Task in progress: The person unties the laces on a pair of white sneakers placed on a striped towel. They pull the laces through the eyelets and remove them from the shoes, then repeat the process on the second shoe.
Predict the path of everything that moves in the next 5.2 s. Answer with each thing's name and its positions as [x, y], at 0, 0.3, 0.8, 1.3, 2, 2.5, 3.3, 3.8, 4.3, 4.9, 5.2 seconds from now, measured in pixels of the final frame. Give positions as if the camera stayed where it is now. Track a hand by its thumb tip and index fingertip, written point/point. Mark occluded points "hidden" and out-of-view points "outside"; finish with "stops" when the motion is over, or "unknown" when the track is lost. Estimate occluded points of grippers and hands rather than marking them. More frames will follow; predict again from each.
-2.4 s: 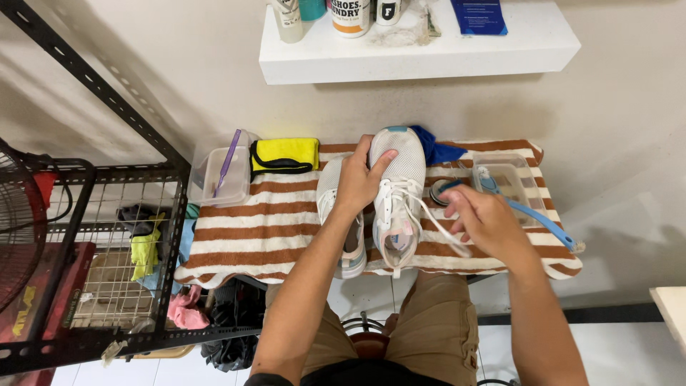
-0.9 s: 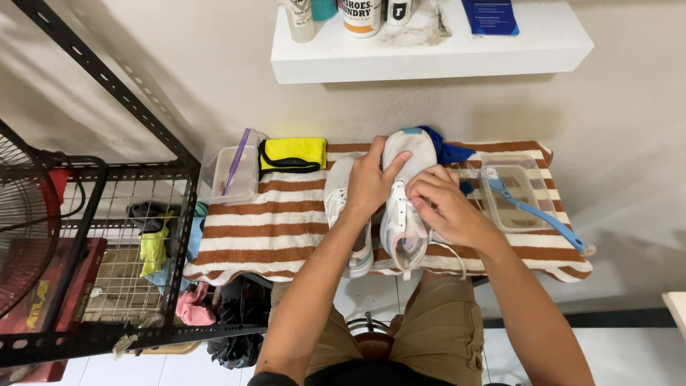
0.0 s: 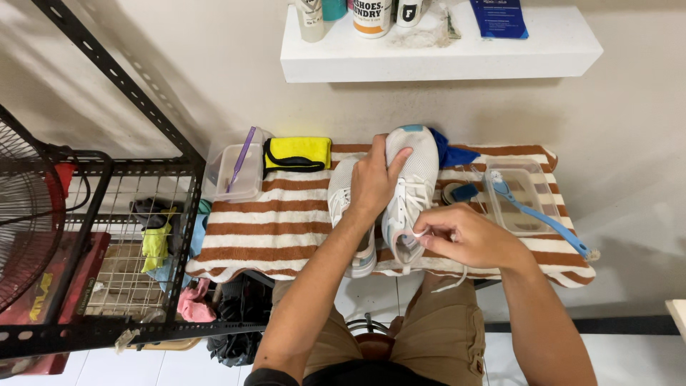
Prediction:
white sneaker: [409, 195] [410, 195] [409, 192] [411, 193] [410, 194] [409, 198] [416, 209] [414, 218] stops
white shoelace: [417, 221] [411, 219] [414, 209] [414, 209] [416, 248] [425, 206] [425, 195] [415, 193] [419, 187] [423, 202] [421, 187]
left hand: [409, 153]/[391, 143] [408, 151]/[390, 144] [408, 149]/[390, 143] [412, 152]/[392, 144] [408, 152]/[391, 146] [412, 155]/[392, 149] [408, 165]/[384, 158] [404, 190]/[403, 188] [406, 199]/[406, 183] [430, 204]/[416, 183] [432, 207]/[420, 182]
right hand: [420, 238]/[414, 245] [422, 265]/[405, 271] [415, 262]/[392, 251] [390, 225]/[420, 232] [411, 250]/[412, 243] [417, 192]/[420, 190] [419, 180]/[420, 183] [413, 189]/[411, 186] [423, 179]/[420, 185] [413, 182]/[414, 184] [418, 171]/[418, 179]

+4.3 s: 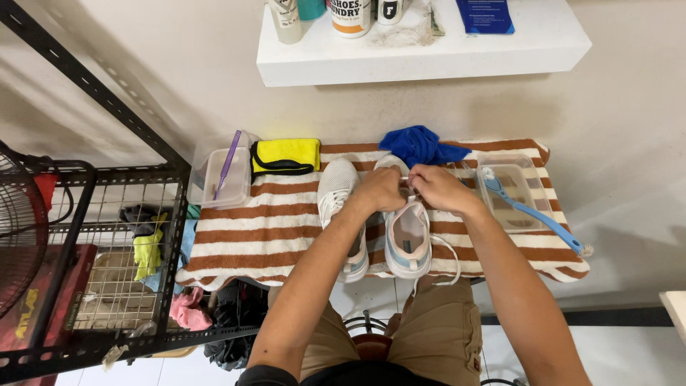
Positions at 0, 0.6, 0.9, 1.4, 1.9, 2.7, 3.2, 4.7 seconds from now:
white shoelace: [409, 188] [414, 203] [411, 188] [411, 190] [415, 186] [426, 193] [432, 191] [438, 185]
left hand: [397, 200]/[397, 183] [421, 206]/[407, 184] [423, 209]/[410, 183] [413, 194]/[410, 188] [395, 166]/[395, 183] [389, 190]/[391, 189] [384, 192]/[391, 188] [382, 188]/[387, 185]
right hand: [414, 180]/[411, 185] [402, 183]/[404, 185] [408, 171]/[408, 180] [412, 183]/[417, 193] [423, 178]/[420, 184] [454, 187]/[463, 202] [490, 181]/[489, 199] [539, 172]/[543, 176]

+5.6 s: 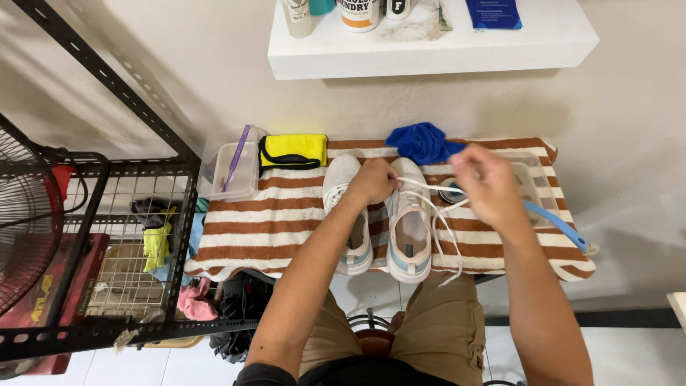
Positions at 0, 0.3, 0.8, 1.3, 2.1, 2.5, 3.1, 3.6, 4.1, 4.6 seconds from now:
white shoelace: [432, 193] [404, 186] [388, 159] [383, 176] [404, 174] [404, 147] [417, 145] [436, 157] [512, 139] [492, 146]
left hand: [401, 183]/[401, 184] [389, 177]/[393, 177] [347, 131]/[354, 145] [353, 170]/[329, 184] [413, 182]/[404, 198] [392, 183]/[392, 153] [408, 158]/[406, 173] [407, 166]/[415, 149] [385, 185]/[385, 173] [353, 198]/[363, 173]
right hand: [453, 160]/[452, 167] [398, 210]/[407, 206] [400, 211]/[409, 213] [396, 211]/[412, 213] [400, 198]/[398, 195] [421, 160]/[416, 168] [420, 182]/[417, 156] [453, 128]/[439, 136] [508, 122]/[513, 126] [513, 125]/[518, 132]

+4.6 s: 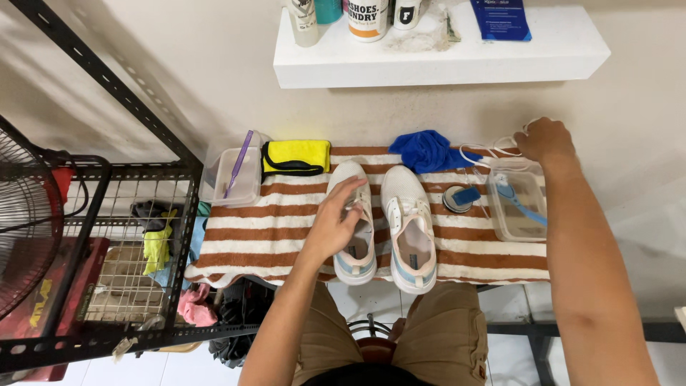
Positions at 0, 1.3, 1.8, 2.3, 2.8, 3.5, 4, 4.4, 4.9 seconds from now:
white sneaker: [409, 229] [410, 227] [401, 200] [400, 201] [400, 203] [406, 216] [413, 215] stops
white sneaker: [352, 223] [353, 221] [353, 220] [353, 220] [356, 220] [355, 193] [355, 194] stops
white shoelace: [357, 202] [357, 202] [357, 202] [357, 202] [357, 202] [357, 202] [342, 218] [354, 223] [362, 227]
left hand: [357, 206]/[368, 180] [353, 220]/[357, 188] [347, 220]/[357, 189] [347, 221]/[354, 189] [340, 221]/[361, 194] [361, 205]/[364, 200] [367, 210]/[363, 209] [370, 216]/[367, 213] [365, 229]/[370, 215]
right hand: [520, 133]/[526, 139] [427, 226]/[406, 202] [411, 199]/[402, 177] [421, 209]/[413, 179] [419, 202]/[414, 182] [411, 218]/[406, 191] [370, 217]/[368, 208] [386, 219]/[379, 217] [390, 219]/[384, 219]

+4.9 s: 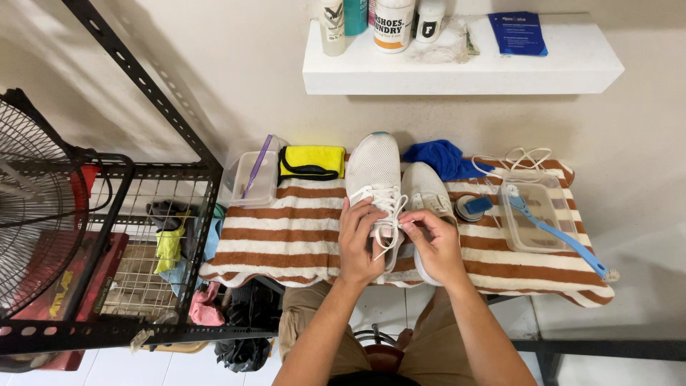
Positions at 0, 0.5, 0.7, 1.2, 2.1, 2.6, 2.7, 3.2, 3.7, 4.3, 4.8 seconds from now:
white sneaker: [375, 200] [377, 200] [381, 200] [386, 199] [361, 201] [362, 202] [362, 201] [377, 202] [369, 205] [368, 200] [377, 187]
white shoelace: [389, 221] [392, 220] [400, 222] [398, 224] [395, 220] [391, 223] [391, 223] [392, 239] [375, 224] [379, 191] [386, 196]
left hand: [382, 230]/[387, 218] [397, 234]/[389, 220] [396, 235]/[398, 221] [400, 229]/[396, 227] [385, 222]/[381, 226] [385, 226]/[384, 226] [387, 226]/[384, 226] [346, 257]/[356, 274] [255, 238]/[290, 274] [360, 203]/[344, 184] [356, 213]/[360, 184]
right hand: [405, 223]/[400, 223] [407, 224]/[401, 224] [414, 222]/[407, 221] [409, 223]/[403, 223] [471, 207]/[466, 208] [454, 235]/[428, 227] [417, 234]/[407, 214] [407, 243]/[409, 235] [412, 239]/[415, 237] [408, 244]/[407, 240] [414, 218]/[407, 215]

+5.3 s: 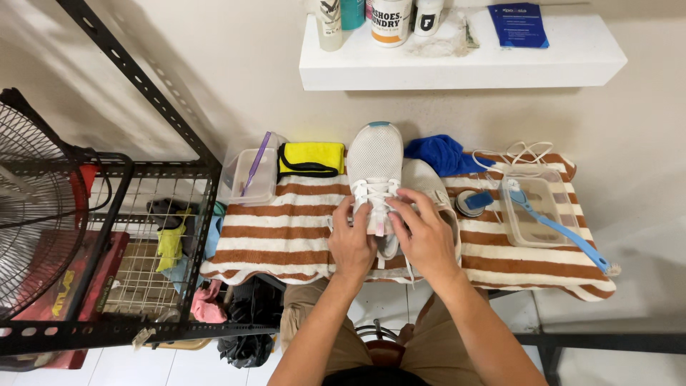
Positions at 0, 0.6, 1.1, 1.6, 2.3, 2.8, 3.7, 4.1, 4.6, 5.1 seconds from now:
white sneaker: [376, 189] [374, 200] [363, 187] [383, 195] [391, 200] stops
white shoelace: [377, 196] [371, 213] [368, 203] [381, 204] [388, 214] [391, 216] [396, 219] [397, 219] [398, 219] [386, 214]
left hand: [363, 216]/[369, 207] [359, 219]/[354, 222] [348, 209]/[347, 202] [361, 216]/[363, 207] [370, 214]/[364, 203] [365, 213]/[362, 203] [363, 215]/[358, 206] [363, 213]/[355, 203] [367, 211]/[360, 201] [367, 229]/[365, 201]
right hand: [392, 213]/[388, 204] [386, 225]/[388, 225] [398, 232]/[392, 222] [393, 219]/[393, 214] [402, 241]/[407, 238] [411, 232]/[408, 240] [446, 220]/[432, 239] [507, 227]/[460, 235] [439, 229]/[445, 244] [400, 231]/[411, 234]

